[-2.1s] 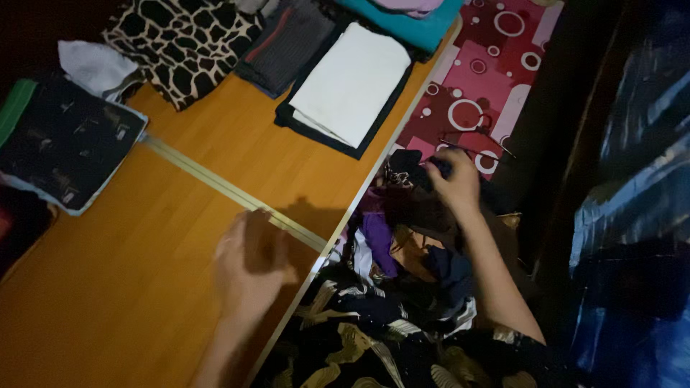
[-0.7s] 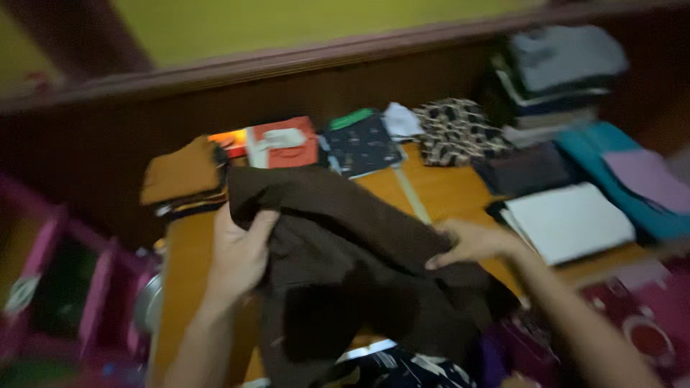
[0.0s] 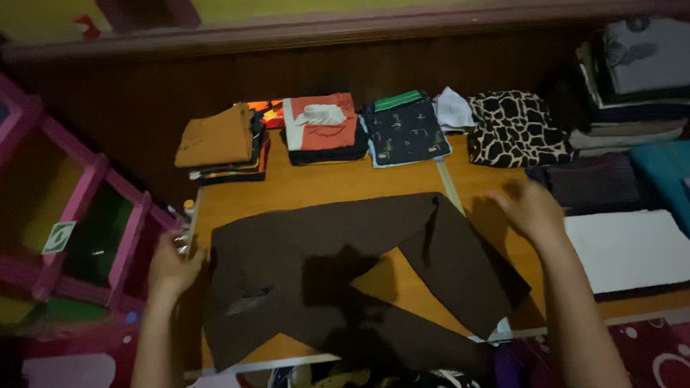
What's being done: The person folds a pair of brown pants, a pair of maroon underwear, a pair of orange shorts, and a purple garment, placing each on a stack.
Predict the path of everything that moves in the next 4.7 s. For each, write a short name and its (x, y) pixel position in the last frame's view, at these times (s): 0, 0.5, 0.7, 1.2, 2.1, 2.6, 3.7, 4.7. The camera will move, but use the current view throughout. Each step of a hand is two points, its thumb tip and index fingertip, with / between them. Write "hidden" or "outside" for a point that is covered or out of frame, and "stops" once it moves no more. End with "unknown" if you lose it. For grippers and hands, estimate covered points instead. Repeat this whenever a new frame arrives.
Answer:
dark brown pants: (329, 257) (339, 250) (346, 247) (349, 243) (343, 239) (330, 251) (348, 225) (333, 253)
left hand: (206, 247)/(180, 232) (273, 267)/(252, 229) (239, 270)/(222, 229) (306, 268)/(284, 225) (302, 255)/(281, 213) (269, 286)/(253, 256) (265, 254)/(240, 220) (172, 315)/(168, 299)
right hand: (485, 192)/(508, 183) (485, 274)/(503, 241) (524, 236)/(538, 217) (510, 220)/(526, 225) (497, 193)/(522, 147) (462, 368)/(464, 359) (503, 213)/(525, 203) (580, 261)/(575, 251)

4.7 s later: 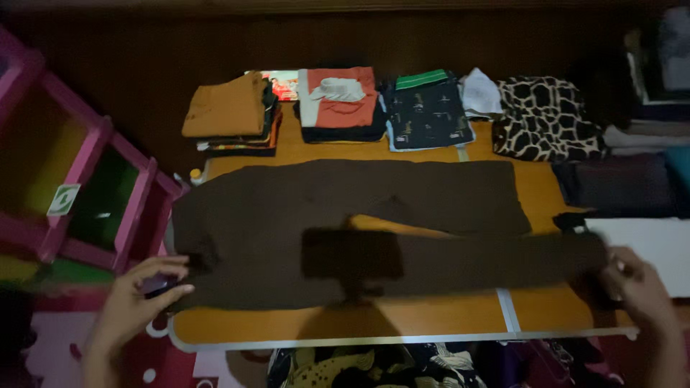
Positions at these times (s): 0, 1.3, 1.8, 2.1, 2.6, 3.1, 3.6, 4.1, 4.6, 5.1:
dark brown pants: (350, 237) (353, 249) (351, 267) (360, 263) (364, 253) (348, 252) (351, 252) (361, 242) (366, 229) (375, 153)
left hand: (185, 285)/(182, 269) (176, 259)/(181, 269) (159, 292)/(149, 287) (155, 278)/(136, 259) (139, 282)/(132, 271) (160, 278)/(160, 276) (177, 277)/(172, 286) (147, 275)/(147, 280) (67, 242)/(38, 233) (101, 224)/(92, 214)
right hand: (610, 271)/(606, 259) (567, 241)/(581, 243) (571, 253)/(573, 246) (575, 272)/(569, 248) (627, 220)/(629, 219) (499, 182)/(498, 180) (506, 185)/(505, 187) (570, 162)/(570, 163) outside (656, 185)/(644, 185)

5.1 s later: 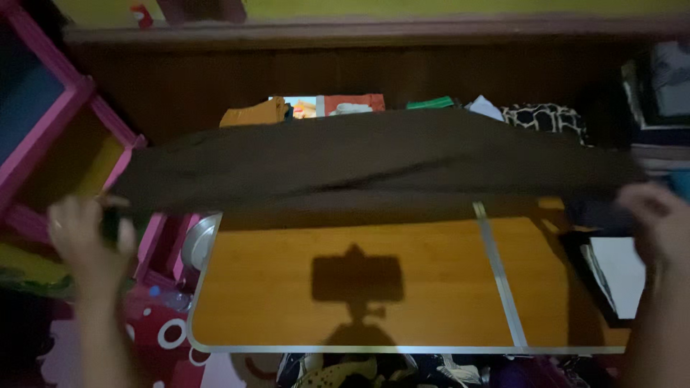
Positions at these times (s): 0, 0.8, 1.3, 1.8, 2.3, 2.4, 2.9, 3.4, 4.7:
dark brown pants: (372, 167) (364, 238) (365, 240) (355, 247) (359, 239) (359, 239) (360, 238) (360, 236) (356, 230)
left hand: (125, 228)/(118, 219) (192, 253)/(171, 250) (300, 278)/(297, 267) (305, 282)/(298, 263) (323, 220)/(317, 194) (299, 222)/(287, 200) (284, 199)/(282, 196) (282, 190)/(279, 183) (353, 231)/(346, 206)
right hand: (633, 196)/(622, 197) (546, 235)/(548, 240) (543, 227)/(540, 222) (527, 237)/(552, 221) (399, 234)/(410, 208) (452, 221)/(466, 200) (506, 213)/(506, 200) (500, 203)/(514, 192) (354, 229)/(362, 205)

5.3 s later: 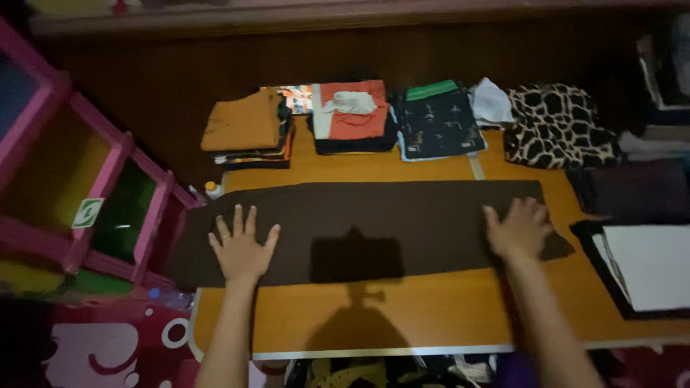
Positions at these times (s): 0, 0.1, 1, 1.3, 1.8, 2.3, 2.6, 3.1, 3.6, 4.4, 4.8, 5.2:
left hand: (277, 230)/(250, 207) (278, 228)/(252, 206) (330, 213)/(300, 188) (429, 227)/(417, 197) (295, 208)/(279, 187) (296, 207)/(280, 185) (297, 206)/(280, 185) (379, 234)/(375, 204) (275, 223)/(257, 203) (271, 228)/(255, 208) (353, 215)/(335, 189) (326, 207)/(311, 184)
right hand: (483, 208)/(514, 191) (424, 212)/(446, 197) (494, 201)/(513, 181) (493, 201)/(515, 183) (480, 196)/(507, 182) (319, 222)/(326, 192) (472, 201)/(491, 181) (376, 223)/(386, 195) (496, 212)/(520, 192) (412, 215)/(425, 190) (505, 208)/(524, 190) (504, 208)/(524, 190)

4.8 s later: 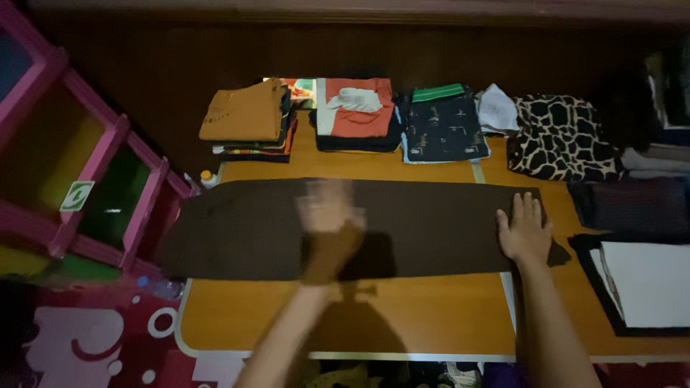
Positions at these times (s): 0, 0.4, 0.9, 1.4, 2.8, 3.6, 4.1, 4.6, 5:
dark brown pants: (361, 231) (361, 231) (361, 231) (361, 231) (408, 232) (336, 229) (349, 226) (360, 228) (360, 228)
left hand: (349, 213)/(333, 185) (322, 203)/(307, 178) (287, 206)/(268, 182) (286, 206)/(265, 180) (383, 205)/(376, 194) (280, 220)/(279, 211) (289, 220)/(285, 203) (294, 202)/(278, 173) (356, 227)/(339, 190)
right hand: (500, 212)/(520, 195) (500, 212)/(519, 195) (315, 226)/(325, 195) (463, 215)/(485, 194) (625, 176)/(644, 146) (384, 203)/(402, 178) (401, 209)/(420, 185) (407, 208)/(427, 184) (374, 222)/(390, 193)

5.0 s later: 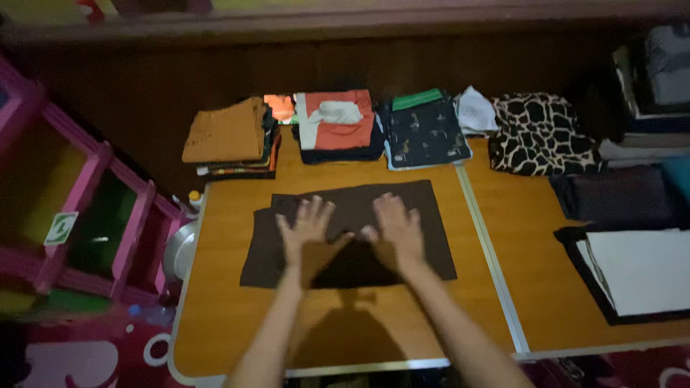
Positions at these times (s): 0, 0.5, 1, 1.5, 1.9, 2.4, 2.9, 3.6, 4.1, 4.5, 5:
dark brown pants: (349, 237) (349, 237) (349, 237) (349, 237) (349, 237) (349, 237) (349, 237) (349, 237) (349, 237) (349, 237) (354, 260)
left hand: (347, 236)/(328, 201) (332, 250)/(306, 197) (313, 230)/(272, 223) (283, 226)/(266, 229) (313, 224)/(302, 217) (352, 262)/(320, 201) (332, 259)/(309, 199) (417, 219)/(411, 196) (316, 221)/(305, 198) (319, 222)/(305, 198) (330, 238)/(316, 191)
right hand: (365, 230)/(379, 200) (322, 238)/(327, 208) (395, 204)/(408, 179) (397, 206)/(409, 182) (393, 204)/(408, 178) (407, 213)/(423, 187) (312, 234)/(317, 204) (413, 207)/(422, 183) (404, 207)/(416, 182) (348, 225)/(352, 199) (404, 287)/(431, 261)

